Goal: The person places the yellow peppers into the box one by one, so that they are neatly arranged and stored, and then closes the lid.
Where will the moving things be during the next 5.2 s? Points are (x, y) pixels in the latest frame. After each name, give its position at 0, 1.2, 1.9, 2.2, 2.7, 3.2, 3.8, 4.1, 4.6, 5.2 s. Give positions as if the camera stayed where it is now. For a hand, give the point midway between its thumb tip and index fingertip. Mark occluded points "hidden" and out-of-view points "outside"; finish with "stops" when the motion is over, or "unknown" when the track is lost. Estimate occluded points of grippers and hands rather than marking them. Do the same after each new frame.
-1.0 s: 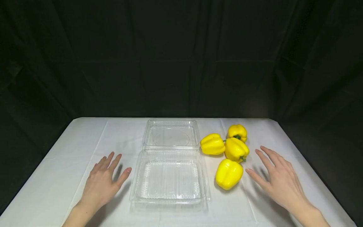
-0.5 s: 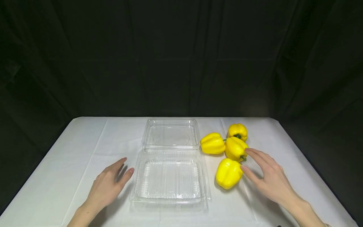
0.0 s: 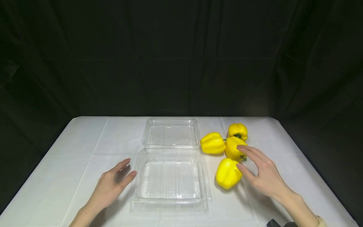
right hand: (241, 155) (238, 162) (237, 166) (236, 166) (233, 165) stops

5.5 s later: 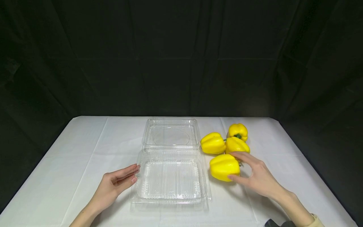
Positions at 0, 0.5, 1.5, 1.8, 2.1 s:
yellow bell pepper: (225, 168) (227, 164) (216, 159) (211, 157) (207, 156)
right hand: (233, 162) (236, 158) (226, 153) (221, 152) (218, 152)

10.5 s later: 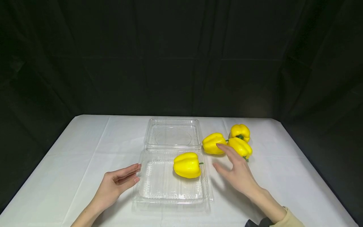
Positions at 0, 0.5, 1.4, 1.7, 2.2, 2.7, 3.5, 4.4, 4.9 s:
right hand: (221, 152) (228, 148) (235, 144) (237, 143) (239, 143) (243, 143) stops

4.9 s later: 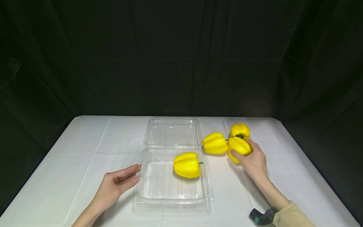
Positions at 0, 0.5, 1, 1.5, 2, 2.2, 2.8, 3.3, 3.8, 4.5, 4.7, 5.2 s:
yellow bell pepper: (239, 149) (240, 148) (241, 147) (242, 146) (242, 145) (242, 145) (241, 145) (239, 145) (237, 145) (232, 146) (230, 147) (226, 148)
right hand: (243, 143) (244, 142) (246, 140) (247, 140) (247, 139) (247, 138) (246, 137) (244, 137) (243, 138) (237, 140) (236, 140) (231, 142)

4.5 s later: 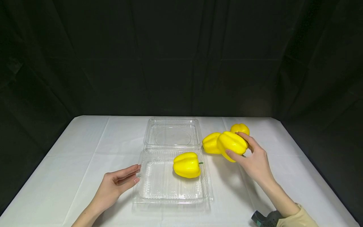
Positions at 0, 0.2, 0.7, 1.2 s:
yellow bell pepper: (232, 146) (230, 147) (225, 148) (217, 149)
right hand: (237, 140) (236, 140) (231, 142) (222, 143)

